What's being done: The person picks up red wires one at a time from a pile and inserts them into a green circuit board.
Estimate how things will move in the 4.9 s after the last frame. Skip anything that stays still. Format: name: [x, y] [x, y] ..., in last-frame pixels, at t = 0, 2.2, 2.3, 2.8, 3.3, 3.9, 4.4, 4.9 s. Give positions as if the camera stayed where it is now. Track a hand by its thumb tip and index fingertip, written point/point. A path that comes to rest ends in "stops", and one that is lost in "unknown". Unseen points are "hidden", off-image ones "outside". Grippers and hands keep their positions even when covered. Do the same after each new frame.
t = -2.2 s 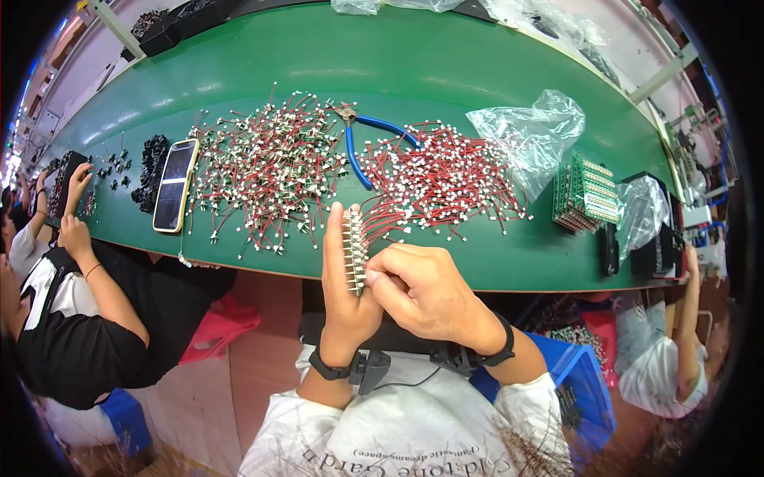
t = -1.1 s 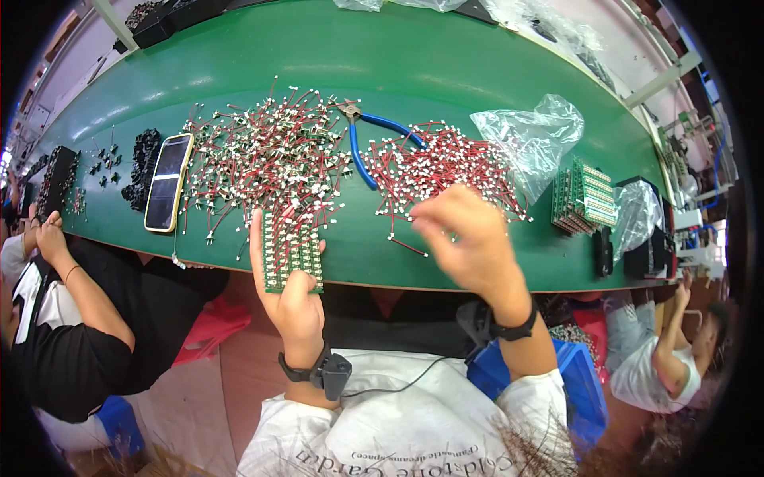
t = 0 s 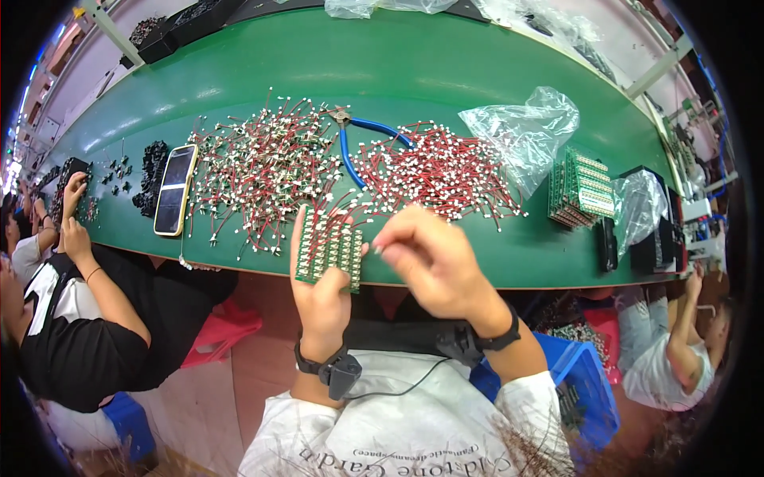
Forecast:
green circuit board: [330, 250] [312, 260] [312, 260] [338, 251] [350, 254] [330, 259] [300, 254] [309, 257]
red wire with white connectors: hidden [397, 184] [400, 177] [356, 246] [375, 260] [358, 260] hidden hidden
red wire with white connectors: hidden hidden hidden hidden hidden hidden [382, 212] [368, 226]
left hand: [345, 271]/[305, 206] [315, 274]/[298, 211] [317, 275]/[301, 213] [364, 270]/[355, 233] [374, 268]/[351, 220] [352, 275]/[335, 227] [317, 266]/[302, 227] [326, 266]/[310, 222]
right hand: [387, 253]/[382, 246] [397, 186]/[398, 180] [394, 188]/[393, 181] [357, 254]/[362, 247] [365, 264]/[370, 247] [368, 250]/[370, 242] [388, 218]/[386, 207] [376, 229]/[372, 219]

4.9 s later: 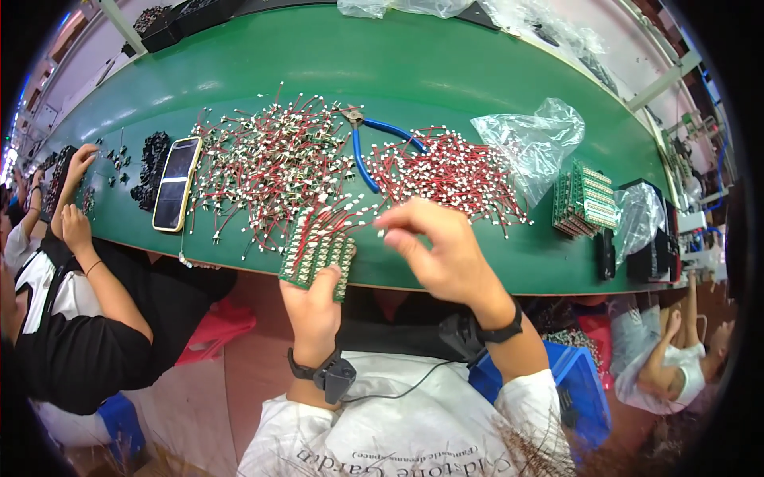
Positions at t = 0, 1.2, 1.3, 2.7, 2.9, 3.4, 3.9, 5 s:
green circuit board: [318, 259] [352, 256] [350, 260] [365, 253] [368, 253] [368, 254] [357, 257] [339, 250]
red wire with white connectors: [382, 230] [380, 270] [375, 271] hidden hidden hidden hidden hidden
left hand: [336, 269]/[319, 223] [375, 275]/[351, 226] [370, 278]/[349, 231] [395, 264]/[368, 220] [398, 264]/[369, 217] [391, 273]/[363, 223] [377, 277]/[361, 231] [358, 260]/[348, 231]
right hand: [389, 234]/[387, 223] [379, 269]/[380, 261] [379, 271]/[376, 260] [389, 268]/[384, 257] [388, 268]/[391, 253] [387, 272]/[387, 255] [373, 265]/[370, 244] [421, 214]/[416, 205]

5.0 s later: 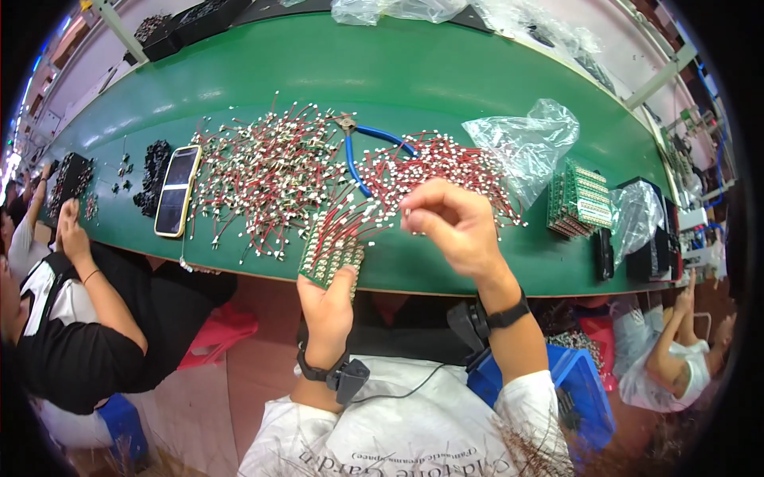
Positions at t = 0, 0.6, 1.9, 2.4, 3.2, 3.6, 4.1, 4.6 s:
green circuit board: [332, 254] [340, 257] [314, 257] [325, 254] [335, 258] [337, 259] [342, 259] [343, 258]
red wire with white connectors: [407, 213] [369, 265] hidden hidden hidden hidden hidden hidden
red wire with white connectors: hidden hidden [407, 178] [430, 184] [364, 267] [366, 269] [363, 276] [369, 279]
left hand: [350, 264]/[340, 235] [367, 266]/[331, 223] [331, 272]/[324, 249] [343, 269]/[331, 238] [364, 271]/[325, 224] [366, 270]/[325, 226] [369, 270]/[329, 224] [360, 280]/[338, 227]
right hand: [409, 217]/[404, 208] [361, 275]/[359, 263] [409, 180]/[408, 173] [425, 188]/[421, 177] [358, 286]/[357, 275] [356, 287]/[355, 276] [360, 289]/[359, 281] [362, 279]/[364, 270]

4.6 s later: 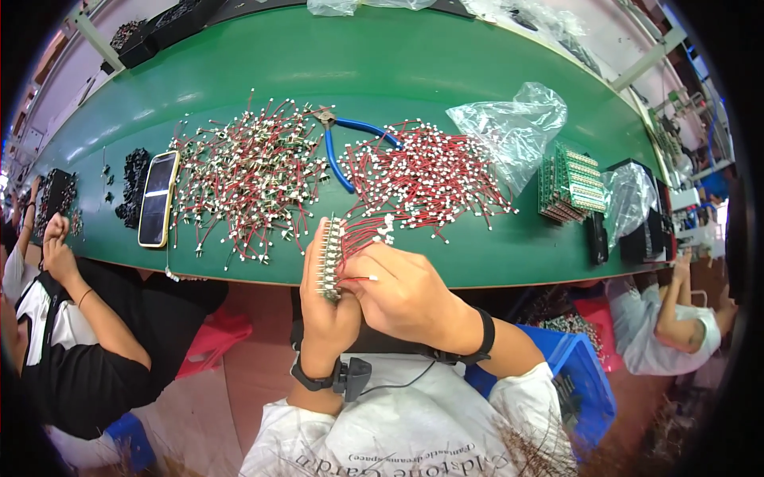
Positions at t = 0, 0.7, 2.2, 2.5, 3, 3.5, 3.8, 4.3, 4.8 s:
green circuit board: [331, 258] [306, 256] [335, 257] [336, 260] [341, 288] [317, 267] [321, 261] [317, 230] [346, 212]
red wire with white connectors: hidden [394, 164] [360, 264] [360, 264] hidden hidden hidden hidden hidden
red wire with white connectors: hidden hidden hidden hidden hidden [410, 178] [419, 161] [351, 214] [376, 206]
left hand: [350, 278]/[323, 226] [325, 270]/[311, 237] [368, 268]/[321, 222] [367, 274]/[323, 228] [365, 297]/[360, 248] [333, 279]/[319, 225] [335, 273]/[320, 219] [343, 249]/[321, 199] [379, 229]/[365, 198]
right hand: [351, 278]/[353, 269] [398, 169]/[398, 162] [355, 290]/[353, 282] [357, 292]/[355, 283] [332, 277]/[338, 220] [410, 182]/[417, 175] [415, 165]/[416, 161] [368, 217]/[356, 208] [375, 211]/[378, 204]

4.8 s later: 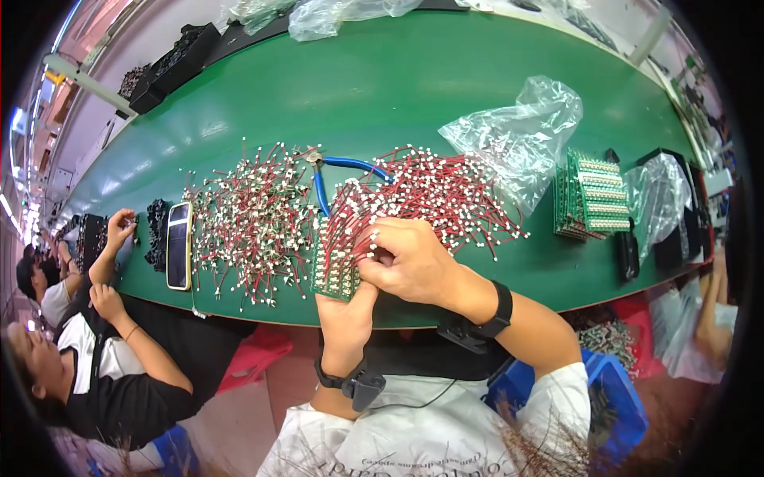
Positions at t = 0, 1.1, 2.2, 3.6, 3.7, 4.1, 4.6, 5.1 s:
green circuit board: [337, 260] [340, 264] [306, 262] [331, 257] [332, 258] [348, 261] [341, 270] [302, 272]
red wire with white connectors: hidden hidden [404, 190] [362, 262] [362, 262] [374, 260] [369, 274] hidden
left hand: [373, 273]/[354, 244] [374, 275]/[361, 249] [334, 285]/[310, 235] [361, 273]/[346, 243] [363, 271]/[351, 244] [380, 269]/[373, 247] [364, 288]/[360, 258] [329, 293]/[296, 248]
right hand: [362, 259]/[364, 252] [364, 272]/[364, 260] [404, 192]/[407, 188] [364, 270]/[364, 261] [364, 272]/[364, 263] [372, 270]/[370, 260] [366, 278]/[358, 271] [429, 187]/[434, 184]

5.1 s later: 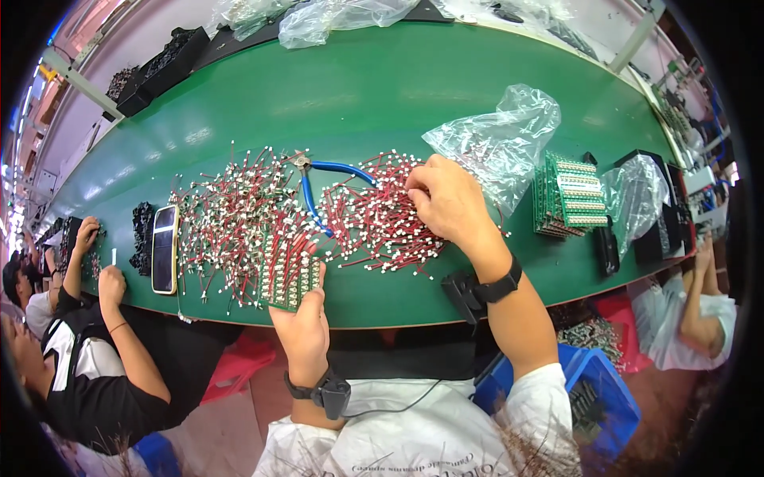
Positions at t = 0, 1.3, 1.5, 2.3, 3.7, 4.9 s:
green circuit board: [290, 272] [312, 262] [312, 264] [315, 265] [290, 274] [324, 250]
red wire with white connectors: [413, 191] [357, 242] [357, 242] [359, 253] hidden hidden
red wire with white connectors: hidden hidden hidden hidden [392, 209] [358, 235]
left hand: [317, 293]/[284, 248] [341, 287]/[315, 230] [342, 288]/[315, 231] [347, 285]/[321, 251] [315, 296]/[291, 244] [353, 265]/[334, 229]
right hand: [413, 189]/[418, 186] [361, 249]/[360, 242] [361, 247]/[360, 241] [364, 258]/[364, 251] [398, 207]/[399, 200] [360, 246]/[360, 237]

